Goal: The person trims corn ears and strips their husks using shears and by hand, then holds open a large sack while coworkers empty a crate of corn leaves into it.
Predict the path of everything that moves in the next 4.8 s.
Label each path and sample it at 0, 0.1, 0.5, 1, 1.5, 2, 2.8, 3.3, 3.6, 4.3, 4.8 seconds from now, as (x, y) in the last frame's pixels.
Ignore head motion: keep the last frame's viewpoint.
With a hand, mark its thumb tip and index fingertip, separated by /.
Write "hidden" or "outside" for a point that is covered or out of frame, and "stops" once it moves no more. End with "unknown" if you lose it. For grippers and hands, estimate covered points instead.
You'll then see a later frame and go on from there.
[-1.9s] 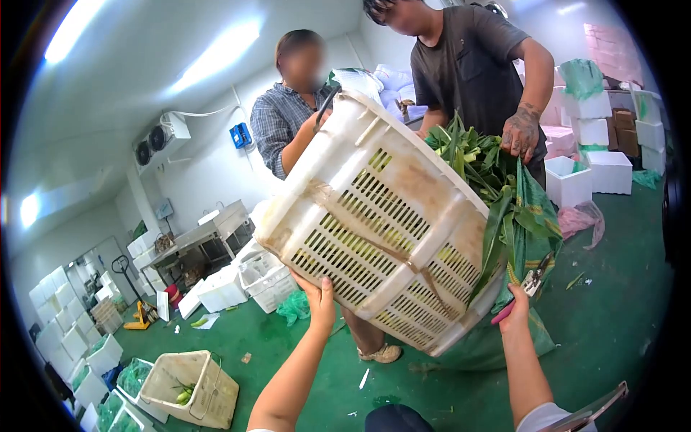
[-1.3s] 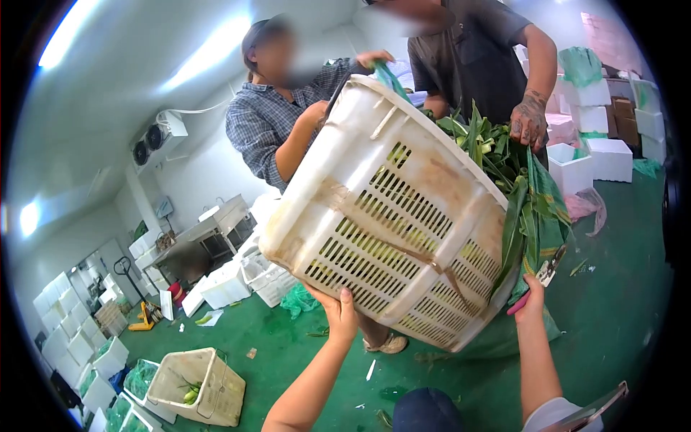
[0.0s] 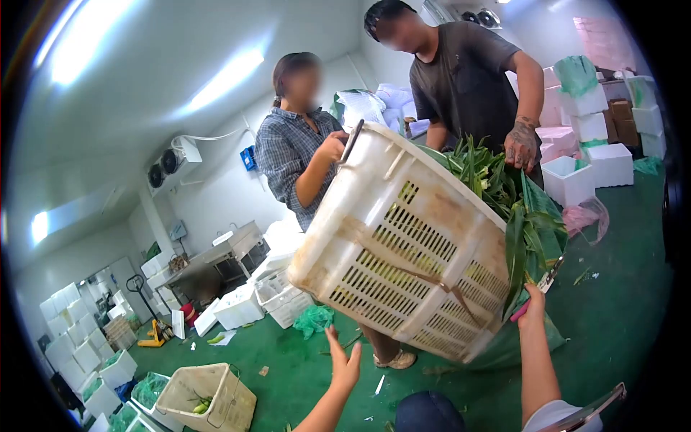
large cream slotted plastic crate: (402, 246) (402, 246) (402, 246) (402, 246) (402, 246) (412, 220) (389, 241) (417, 232) (410, 223) (407, 224) (396, 232)
pink-handled shears: (540, 288) (538, 294) (538, 302) (511, 315) (519, 256) (513, 262) (532, 241) (527, 250) stops
large green woven sack: (531, 297) (531, 302) (529, 312) (509, 329) (477, 322) (483, 313) (488, 327) (509, 294) (508, 292) (512, 284) (504, 305)
left hand: (359, 344)/(327, 330) (344, 375)/(316, 358) outside/(267, 431) outside (399, 368)/(384, 355) (413, 300)/(436, 292) (410, 320)/(435, 308) (424, 324)/(443, 316) (424, 323)/(444, 315) (430, 323)/(448, 315) (425, 328)/(444, 325)
right hand: (527, 284)/(524, 279) (529, 288)/(525, 283) (529, 295)/(526, 290) (502, 309)/(496, 304) (510, 244)/(503, 241) (503, 256)/(499, 253) (521, 241)/(517, 235) (517, 249)/(514, 247) (517, 249)/(514, 246) (518, 244)/(517, 244) (516, 243)/(511, 241)

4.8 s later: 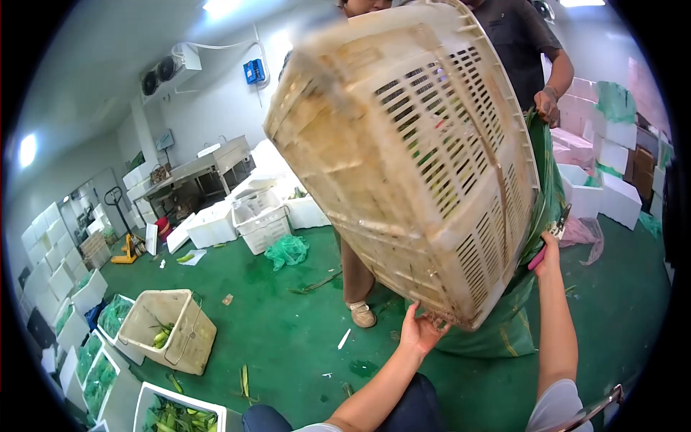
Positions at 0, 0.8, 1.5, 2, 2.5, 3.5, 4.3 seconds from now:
large cream slotted plastic crate: (410, 167) (422, 163) (417, 161) (408, 205) stops
large green woven sack: (510, 297) (515, 301) (523, 284) (521, 285) (525, 281) (535, 253) (531, 263)
left hand: (418, 301)/(438, 302) (410, 290)/(435, 288) (415, 283)/(439, 283) (419, 336)/(415, 335) (416, 404)/(401, 374) (426, 377)/(434, 362) (423, 314)/(433, 302)
right hand: (544, 231)/(537, 225) (540, 237)/(533, 231) (543, 231)/(535, 230) (541, 234)/(534, 235) (541, 236)/(535, 236) (543, 243)/(534, 245) (545, 232)/(538, 229)

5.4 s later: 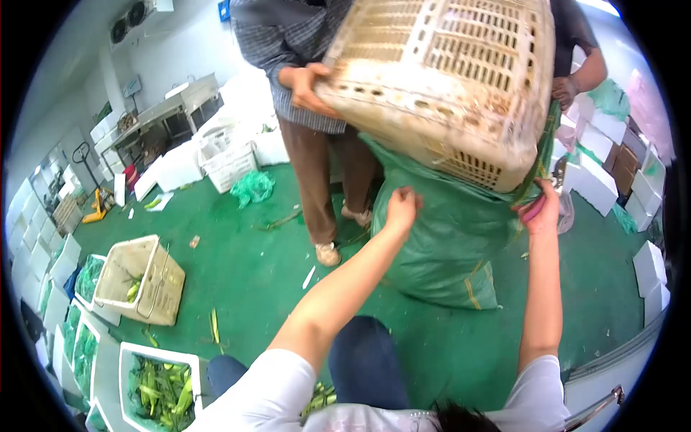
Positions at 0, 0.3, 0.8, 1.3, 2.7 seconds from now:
pink-handled shears: (552, 186) (553, 164) (565, 138) (573, 162) (559, 185)
large green woven sack: (448, 227) (461, 213) (445, 204) (427, 206) (475, 185)
left hand: (411, 189)/(409, 188) (409, 129)/(418, 137) (400, 140)/(402, 152) (397, 161)/(388, 179) (366, 172)/(390, 154)
right hand: (540, 179)/(533, 173) (543, 149)/(534, 142) (551, 133)/(551, 137) (562, 145)/(561, 145) (555, 171)/(550, 174)

